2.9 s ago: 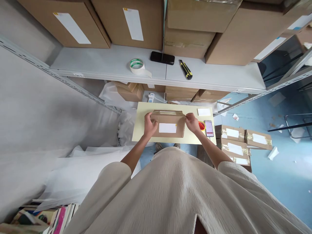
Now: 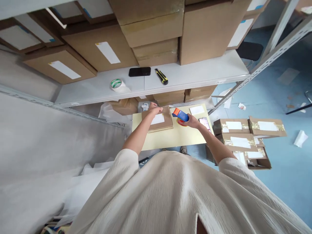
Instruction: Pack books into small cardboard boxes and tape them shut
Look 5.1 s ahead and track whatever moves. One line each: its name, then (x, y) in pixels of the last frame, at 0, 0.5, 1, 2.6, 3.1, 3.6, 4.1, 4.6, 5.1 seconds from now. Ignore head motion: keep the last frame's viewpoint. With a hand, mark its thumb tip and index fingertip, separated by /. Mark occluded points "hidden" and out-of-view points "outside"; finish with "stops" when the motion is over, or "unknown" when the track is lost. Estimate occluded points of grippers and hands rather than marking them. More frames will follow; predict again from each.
orange and blue tape dispenser: (181, 117) (189, 124) hidden (178, 130) (179, 128) (182, 128) (187, 130) (184, 129) (184, 133)
right hand: (178, 123)/(184, 119) (186, 130)/(191, 128) unknown

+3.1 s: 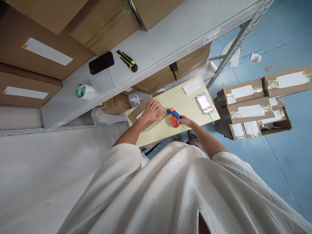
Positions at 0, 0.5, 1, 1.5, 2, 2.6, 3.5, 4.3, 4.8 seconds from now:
small cardboard box: (148, 115) (149, 113) (152, 114) (152, 113) (144, 113) (146, 115) (146, 112) (149, 114) (147, 109)
orange and blue tape dispenser: (174, 117) (177, 116) (183, 116) (180, 116) (181, 121) (177, 119) (179, 121) (176, 118) (176, 115)
left hand: (161, 117)/(163, 107) (163, 109)/(161, 98) (163, 105)/(157, 95) (166, 128)/(167, 114) (162, 110)/(154, 100) (165, 114)/(159, 103) (159, 102)/(151, 95) (162, 130)/(164, 117) (166, 115)/(162, 104)
right hand: (176, 122)/(177, 120) (179, 121)/(179, 119) (184, 122)/(185, 119) (182, 120)/(183, 119) (183, 123)/(182, 121) (179, 124)/(178, 122) (181, 124)/(180, 122) (177, 122)/(178, 121) (177, 118)/(178, 117)

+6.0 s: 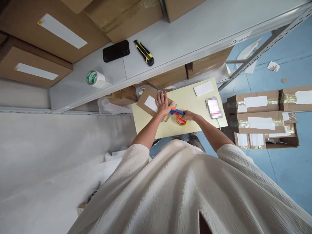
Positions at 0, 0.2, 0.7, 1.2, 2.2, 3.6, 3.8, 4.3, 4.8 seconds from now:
small cardboard box: (156, 104) (156, 104) (155, 104) (155, 116) (157, 117) (159, 117) (157, 108) (160, 110) (159, 110)
orange and blue tape dispenser: (179, 116) (176, 120) (188, 117) (192, 109) (182, 35) stops
right hand: (182, 119)/(181, 117) (180, 125)/(179, 121) (187, 118)/(192, 119) (197, 110)/(200, 112) (189, 41)/(187, 27) (161, 109)/(166, 100) (164, 107)/(169, 97) (170, 113)/(172, 105) (162, 118)/(164, 106)

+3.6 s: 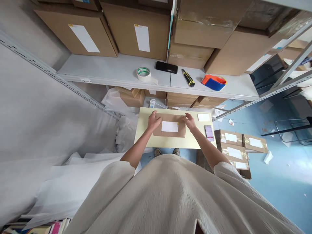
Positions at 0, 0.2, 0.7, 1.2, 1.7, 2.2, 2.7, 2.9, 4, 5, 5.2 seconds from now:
small cardboard box: (170, 125) (172, 117) (172, 120) (171, 120) (171, 119) stops
left hand: (160, 118)/(157, 111) (161, 119)/(159, 112) (161, 124)/(162, 119) (169, 126)/(168, 117) (179, 122)/(179, 117) (198, 127)/(199, 124) (198, 129)/(198, 127) (199, 129)/(198, 127) (197, 130)/(196, 128) (198, 126)/(197, 125) (198, 127)/(197, 126)
right hand: (181, 117)/(184, 113) (185, 117)/(187, 112) (183, 124)/(185, 119) (176, 126)/(178, 117) (200, 127)/(200, 124) (208, 124)/(207, 120) (204, 121)/(201, 116) (206, 121)/(202, 118) (206, 118)/(208, 117) (210, 117)/(209, 116) (202, 118)/(202, 116)

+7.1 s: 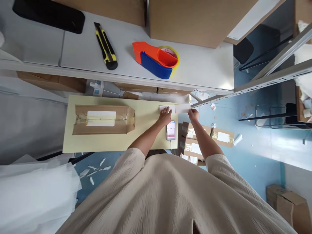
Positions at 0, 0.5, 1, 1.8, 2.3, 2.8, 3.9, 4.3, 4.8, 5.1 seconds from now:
white adhesive label: (183, 108) (182, 109) (176, 111) (158, 115) (100, 131) (69, 145) (69, 143) (76, 135) (56, 134) (63, 132)
white label backing paper: hidden hidden hidden hidden hidden hidden (49, 145) (46, 151) (13, 148) outside
left hand: (171, 118)/(173, 110) (172, 116)/(174, 106) (170, 117)/(174, 107) (153, 116)/(148, 113) (99, 135)/(95, 131) (63, 149)/(63, 144) (57, 149)/(51, 149) (32, 149)/(30, 151) (3, 154)/outside outside

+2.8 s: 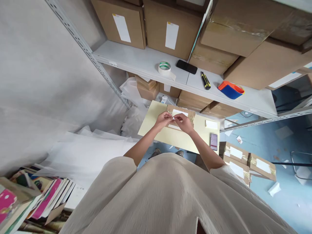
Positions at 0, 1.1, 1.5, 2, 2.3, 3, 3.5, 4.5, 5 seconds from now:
white adhesive label: (174, 118) (171, 118) (169, 117) (161, 113) (165, 113) (169, 108) (182, 110) (179, 115) (178, 115)
white label backing paper: hidden (165, 115) (158, 119) (135, 115) (122, 115) hidden hidden hidden hidden
left hand: (175, 118)/(171, 117) (167, 119)/(164, 118) (153, 116)/(152, 117) (129, 117)/(127, 116) (124, 117)/(123, 116) (159, 108)/(158, 111) (174, 111)/(172, 107) (171, 115)/(173, 113) (175, 119)/(178, 114)
right hand: (174, 118)/(174, 118) (174, 116)/(176, 118) (175, 113)/(179, 116) (169, 110)/(172, 113) (166, 110)/(170, 113) (176, 109)/(177, 111) (189, 114)/(189, 115) (186, 121)/(183, 120) (178, 120)/(178, 114)

